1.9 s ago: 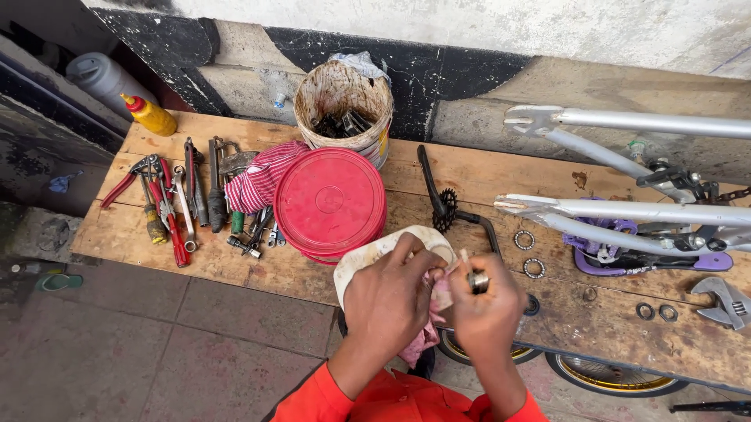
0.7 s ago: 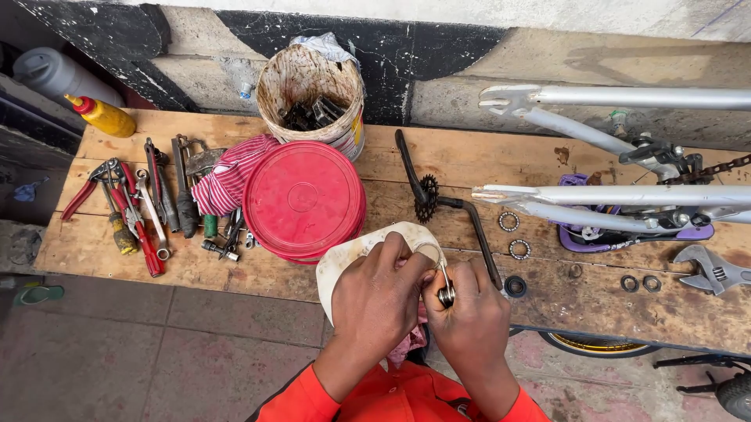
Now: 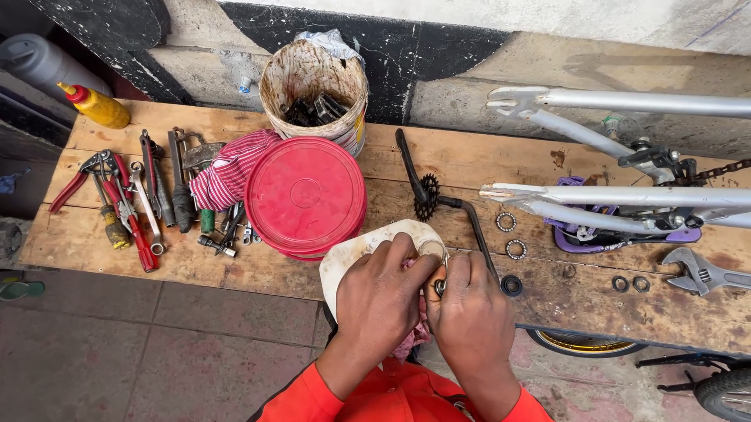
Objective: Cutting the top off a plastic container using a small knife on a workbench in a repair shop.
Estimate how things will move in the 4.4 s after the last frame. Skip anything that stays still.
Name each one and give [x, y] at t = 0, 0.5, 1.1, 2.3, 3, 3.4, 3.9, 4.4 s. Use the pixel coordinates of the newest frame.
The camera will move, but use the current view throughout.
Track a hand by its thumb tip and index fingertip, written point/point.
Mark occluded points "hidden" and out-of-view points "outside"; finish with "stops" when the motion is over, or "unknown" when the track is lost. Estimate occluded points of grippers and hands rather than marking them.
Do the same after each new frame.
white plastic jerrycan: [375, 263] [376, 262] [376, 262] [372, 269] [368, 279] stops
folding metal multi-tool: [440, 286] [450, 281] [455, 285] [463, 308] [469, 320] [469, 315] [473, 304] [470, 302]
left hand: [426, 278]/[429, 266] [422, 272]/[427, 264] [439, 259]/[426, 265] [436, 295]/[422, 288] [436, 306]/[417, 299] [436, 305]/[417, 298] [443, 297]/[426, 301] [442, 295]/[425, 303]
right hand: [439, 273]/[454, 275] [443, 267]/[457, 272] [442, 280]/[454, 271] [438, 305]/[446, 288] [449, 319]/[452, 320] [453, 316]/[462, 320] [450, 306]/[461, 311] [447, 305]/[463, 312]

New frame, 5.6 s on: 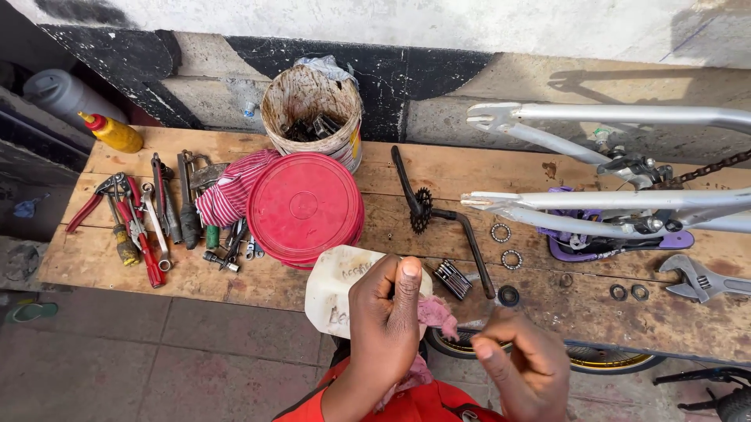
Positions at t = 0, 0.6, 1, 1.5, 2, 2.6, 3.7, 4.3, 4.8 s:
white plastic jerrycan: [361, 293] [361, 293] [361, 293] [361, 293] [361, 293] [369, 297] [389, 325] [387, 280] [390, 276]
pink plastic scrap: [437, 314] [489, 329] [487, 374] [469, 348] [457, 352] [408, 297] [429, 299] [475, 293] [440, 284]
left hand: [414, 265]/[402, 308] outside/[494, 396] [465, 351]/[471, 357] [479, 362]/[464, 378] [427, 350]/[427, 345] [374, 311]/[375, 297] [411, 348]/[413, 338] [400, 259]/[383, 271] [405, 267]/[383, 268]
right hand: [475, 336]/[481, 341] [507, 323]/[501, 334] [500, 376]/[510, 388] [488, 377]/[504, 378] [482, 347]/[488, 351] [428, 313]/[434, 314] [422, 263]/[420, 263] [513, 292]/[504, 301] [435, 268]/[452, 281]

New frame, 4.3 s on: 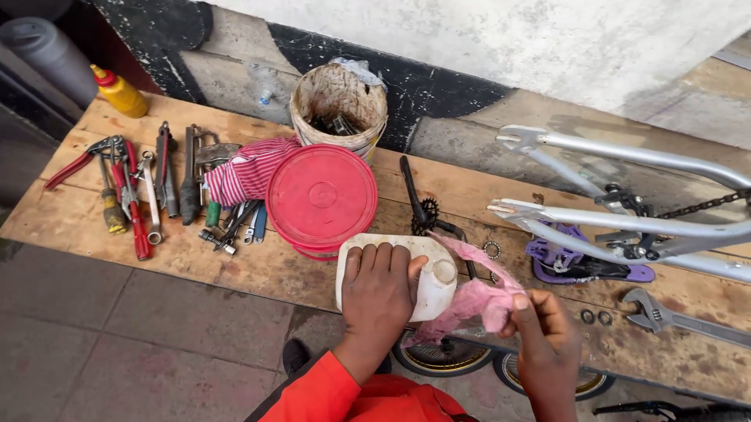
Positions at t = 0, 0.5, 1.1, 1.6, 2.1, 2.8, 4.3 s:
pink plastic scrap: [481, 298] [451, 285] [457, 278] [459, 285] [459, 291] [455, 291] [452, 298]
left hand: [422, 255]/[401, 267] [424, 264]/[398, 265] [419, 276]/[404, 264] stops
right hand: [518, 299]/[506, 307] [447, 270]/[463, 284] [449, 263]/[468, 274] [451, 269]/[471, 278] [452, 271]/[482, 284] [450, 274]/[472, 293] [453, 272]/[477, 288]

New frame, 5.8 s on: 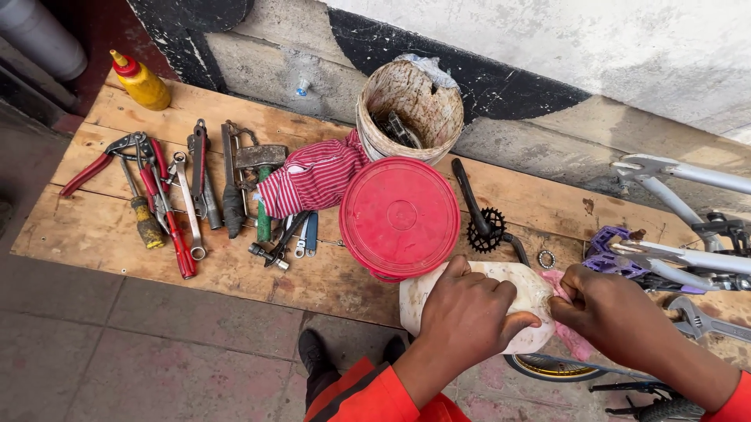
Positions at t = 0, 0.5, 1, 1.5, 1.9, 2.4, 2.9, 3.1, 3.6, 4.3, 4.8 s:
pink plastic scrap: [568, 319] [563, 310] [566, 316] [562, 324] [576, 311] [553, 309] [534, 304] stops
red-handled screwdriver: [171, 223] [171, 223] [171, 223] [171, 223] [171, 223] [171, 223] [171, 223] [171, 219] [152, 219] [596, 382] [614, 414]
left hand: [537, 318]/[498, 303] [536, 316]/[500, 300] [539, 318]/[501, 300] [549, 319]/[538, 304] [558, 316]/[542, 304] [205, 290]/[199, 281] [265, 274]/[253, 284] [209, 261]/[185, 261] [184, 278]/[201, 274] [570, 345]/[570, 322] [561, 323]/[567, 321]
right hand: [556, 304]/[584, 309] [552, 303]/[582, 313] [554, 303]/[584, 313] [548, 303]/[572, 314] [564, 294]/[586, 312] [550, 312]/[549, 306] [548, 314]/[542, 323] [538, 333]/[525, 351] [573, 375]/[548, 378] [573, 421]/[581, 376] outside/[595, 409]

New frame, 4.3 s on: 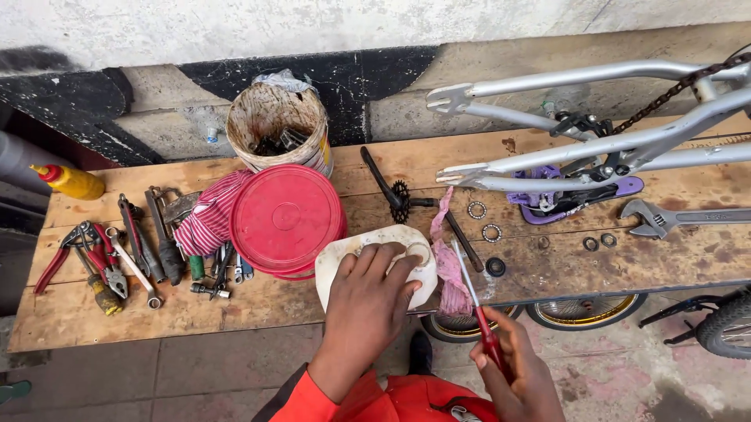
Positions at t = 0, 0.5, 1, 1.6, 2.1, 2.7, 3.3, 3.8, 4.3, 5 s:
red-handled screwdriver: [479, 309] [476, 334] [483, 334] [480, 331] [472, 321] [479, 324] [475, 321] [463, 321] [466, 315] [498, 305]
left hand: [418, 282]/[417, 261] [412, 264]/[418, 261] [414, 264]/[416, 264] [435, 269]/[423, 260] [434, 266]/[425, 268] [431, 263]/[422, 262] [449, 252]/[427, 259] [435, 250]/[425, 256] [445, 250]/[430, 256] [426, 264]/[429, 246]
right hand: [478, 354]/[488, 310] [492, 372]/[483, 335] [496, 370]/[499, 348] [501, 378]/[494, 341] [480, 371]/[483, 333] [491, 373]/[488, 343] [490, 367]/[487, 346] [462, 350]/[461, 309] [470, 348]/[466, 301] [512, 330]/[480, 293]

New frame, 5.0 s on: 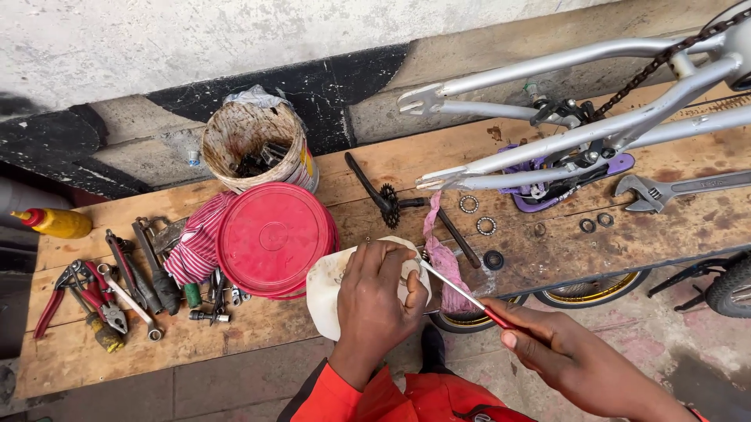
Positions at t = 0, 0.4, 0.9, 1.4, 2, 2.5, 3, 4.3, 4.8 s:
white plastic jerrycan: [365, 287] [359, 293] [360, 294] [356, 299] [358, 299] [354, 300] [350, 300] [347, 289] [350, 293]
red-handled screwdriver: [486, 309] [490, 332] [496, 317] [492, 285] [472, 264] [491, 285] [492, 340] [467, 373] [445, 367]
left hand: [409, 275]/[410, 257] [423, 299]/[410, 277] [428, 299]/[410, 286] [428, 299]/[400, 271] [435, 303]/[400, 272] [430, 306]/[396, 274] [414, 310]/[402, 286] [397, 313]/[395, 277] [399, 318]/[396, 278]
right hand: [503, 333]/[469, 297] [510, 356]/[474, 320] [519, 339]/[481, 313] [519, 295]/[480, 283] [497, 269]/[460, 262] [516, 304]/[484, 282] [521, 363]/[488, 327] [484, 403]/[463, 359] [454, 388]/[447, 350]

